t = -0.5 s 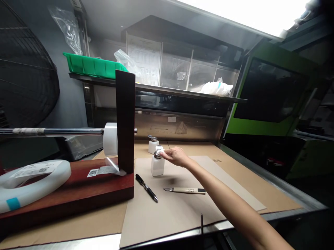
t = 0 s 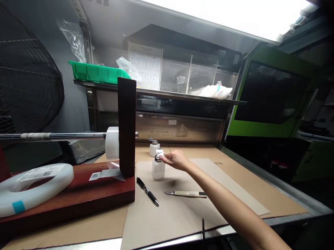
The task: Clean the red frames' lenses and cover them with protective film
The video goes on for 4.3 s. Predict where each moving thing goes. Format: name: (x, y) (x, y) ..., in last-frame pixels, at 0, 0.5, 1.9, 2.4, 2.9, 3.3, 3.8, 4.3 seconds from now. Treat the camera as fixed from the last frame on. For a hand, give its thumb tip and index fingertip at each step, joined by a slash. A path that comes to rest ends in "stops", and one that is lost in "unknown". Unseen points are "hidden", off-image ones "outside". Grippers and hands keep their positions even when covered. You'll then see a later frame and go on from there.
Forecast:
white wiping cloth: (160, 154) (197, 118) hidden hidden hidden hidden hidden hidden
right hand: (160, 157)/(166, 163) (198, 125)/(188, 116) unknown

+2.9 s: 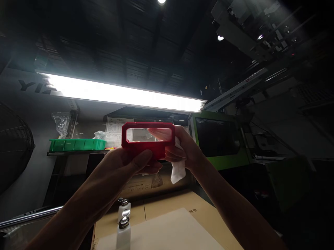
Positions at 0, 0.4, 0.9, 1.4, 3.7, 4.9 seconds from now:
red frame with clear lens: (148, 140) (148, 143) (144, 140) (147, 142) (137, 143) (132, 190)
white wiping cloth: (178, 165) (175, 169) (173, 163) (168, 169) (175, 132) (179, 154)
left hand: (156, 151)/(159, 152) (144, 149)/(153, 145) (152, 151)/(156, 147) (155, 153)/(159, 146) (146, 153)/(151, 154) (134, 207)/(136, 203)
right hand: (165, 129)/(182, 149) (165, 130)/(180, 152) (170, 131)/(182, 154) (163, 131)/(174, 154) (177, 141)/(164, 138) (180, 158)/(182, 175)

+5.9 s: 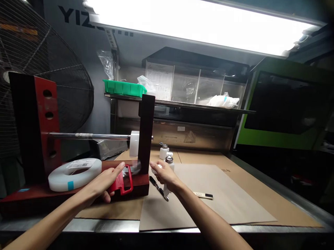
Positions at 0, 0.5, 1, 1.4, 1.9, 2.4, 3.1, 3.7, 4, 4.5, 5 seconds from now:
red frame with clear lens: (123, 181) (132, 174) (131, 173) (131, 174) (131, 175) stops
white wiping cloth: (166, 189) (165, 188) (162, 190) (160, 192) (159, 197) (163, 207) (165, 207) (165, 207) (166, 207) (152, 193) (169, 192)
left hand: (127, 164)/(123, 175) (139, 159)/(133, 172) (139, 164)/(131, 173) (140, 164)/(131, 173) (138, 165)/(128, 175) (139, 166)/(132, 175) (141, 171)/(131, 176) stops

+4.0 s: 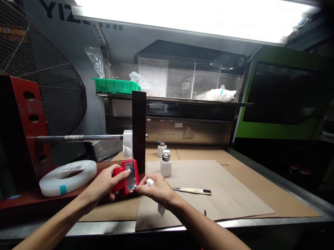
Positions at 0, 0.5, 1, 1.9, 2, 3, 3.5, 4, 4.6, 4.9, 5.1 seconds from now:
red frame with clear lens: (126, 177) (127, 178) (125, 178) (127, 178) (127, 178) (124, 181) (122, 183) (120, 185) (121, 186) (119, 187) (118, 188)
white wiping cloth: (161, 208) (146, 194) (164, 191) (187, 186) (188, 184) hidden hidden hidden hidden hidden hidden
cream-handled craft knife: (192, 190) (192, 190) (192, 190) (188, 191) (186, 185) (134, 163) (132, 163) (142, 161) (136, 166) (133, 168) (131, 169)
left hand: (134, 173)/(125, 176) (133, 173)/(123, 177) (133, 171)/(123, 177) (132, 164)/(124, 177) (131, 164)/(124, 177) (128, 165)/(126, 175) unknown
right hand: (137, 191)/(141, 191) (141, 194)/(130, 180) (148, 197)/(132, 178) (186, 190)/(186, 188) (186, 187)/(186, 185) (143, 160)/(142, 162) (141, 160)/(139, 162) (151, 160)/(150, 164) (145, 162)/(143, 165) (141, 164)/(139, 166) (139, 165)/(139, 168)

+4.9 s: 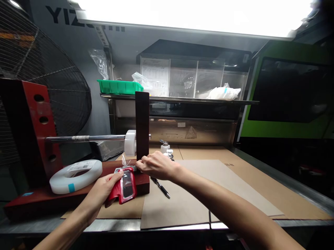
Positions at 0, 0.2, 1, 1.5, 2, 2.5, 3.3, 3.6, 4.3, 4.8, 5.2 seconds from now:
red frame with clear lens: (124, 186) (123, 187) (118, 195) (128, 198) (136, 212) (125, 189) (121, 169) (120, 170) (124, 171) (126, 172) (126, 173)
white wiping cloth: hidden hidden (198, 175) (181, 174) (181, 210) (142, 198) (146, 188) (148, 185) (149, 193) (155, 207) (157, 209)
cream-handled craft knife: (137, 167) (135, 168) (176, 178) (182, 181) (191, 187) stops
left hand: (127, 170)/(125, 181) (127, 171)/(124, 182) (126, 177)/(116, 191) (139, 178)/(129, 190) (145, 201)/(126, 209) (116, 170)/(118, 171) (117, 159)/(118, 159) (118, 159)/(118, 159) (118, 162)/(119, 162) (126, 161)/(122, 163) (129, 164)/(121, 164)
right hand: (145, 163)/(143, 166) (143, 164)/(142, 167) (176, 180)/(176, 179) (170, 176)/(174, 180) (147, 195)/(150, 197) (132, 201)/(132, 199) unknown

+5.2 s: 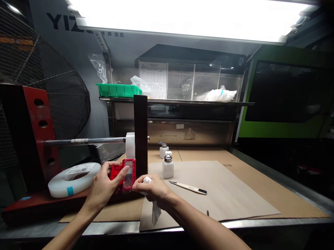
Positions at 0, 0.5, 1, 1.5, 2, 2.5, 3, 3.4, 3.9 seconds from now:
white wiping cloth: (156, 210) (158, 208) (159, 207) (162, 203) (158, 204) (166, 180) (164, 186) (176, 184) (186, 181)
left hand: (128, 166)/(120, 166) (131, 170)/(121, 166) (132, 169)/(120, 165) (131, 168)/(119, 165) (122, 164)/(120, 167) (120, 164)/(118, 167) (121, 165)/(119, 168) (119, 164)/(120, 168) (129, 164)/(119, 170)
right hand: (132, 189)/(135, 189) (135, 189)/(136, 190) (136, 189)/(139, 191) (139, 181)/(137, 180) (131, 194)/(125, 194) (140, 186)/(128, 165) (138, 193)/(131, 163) (165, 179)/(160, 174) (183, 185)/(185, 182)

